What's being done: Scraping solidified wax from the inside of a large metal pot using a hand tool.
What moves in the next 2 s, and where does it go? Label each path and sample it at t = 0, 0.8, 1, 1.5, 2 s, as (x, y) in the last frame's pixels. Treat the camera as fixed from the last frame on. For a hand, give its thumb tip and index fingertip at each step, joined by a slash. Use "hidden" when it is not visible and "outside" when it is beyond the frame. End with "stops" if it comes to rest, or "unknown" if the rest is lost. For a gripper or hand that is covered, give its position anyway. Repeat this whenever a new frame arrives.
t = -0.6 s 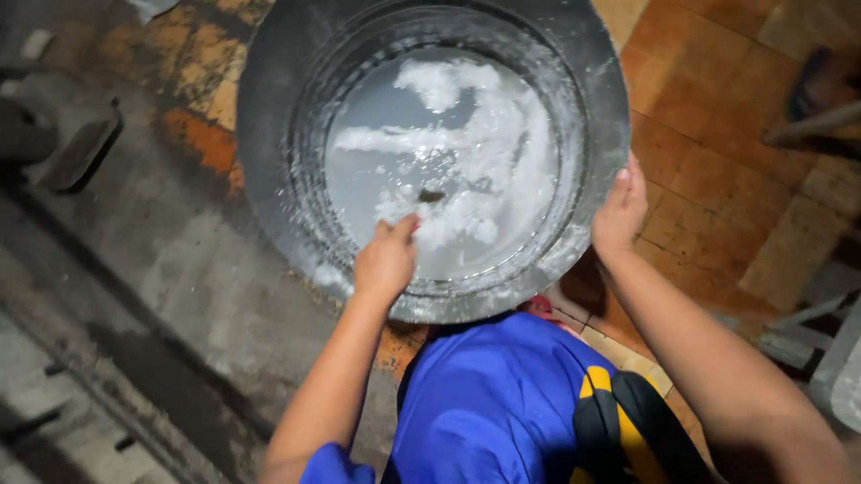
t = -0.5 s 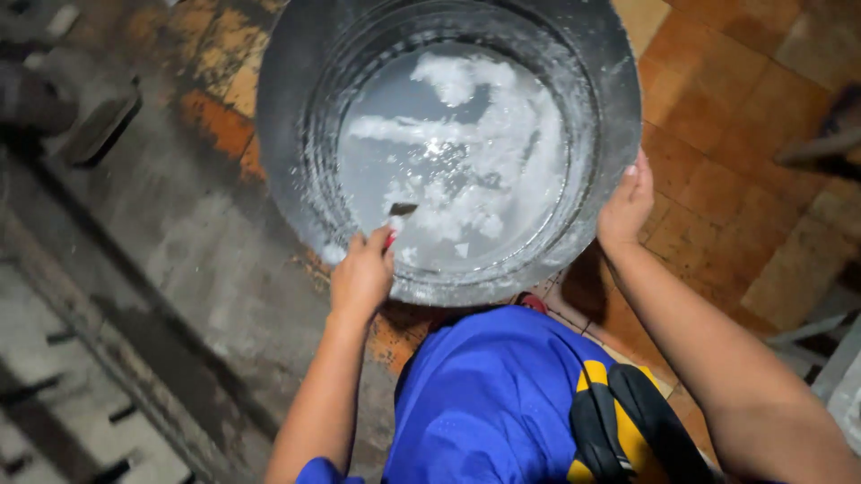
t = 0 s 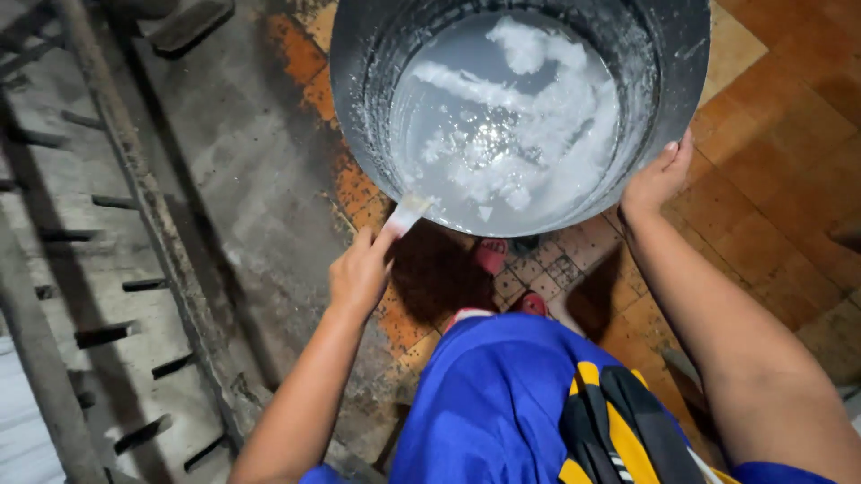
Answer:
metal scraper with red handle: (404, 218) (384, 227) (371, 188) (433, 156) (397, 166)
left hand: (393, 259)/(395, 236) (371, 245)/(372, 254) (364, 199)/(356, 203) (425, 168)/(407, 166) (377, 218)/(388, 185)

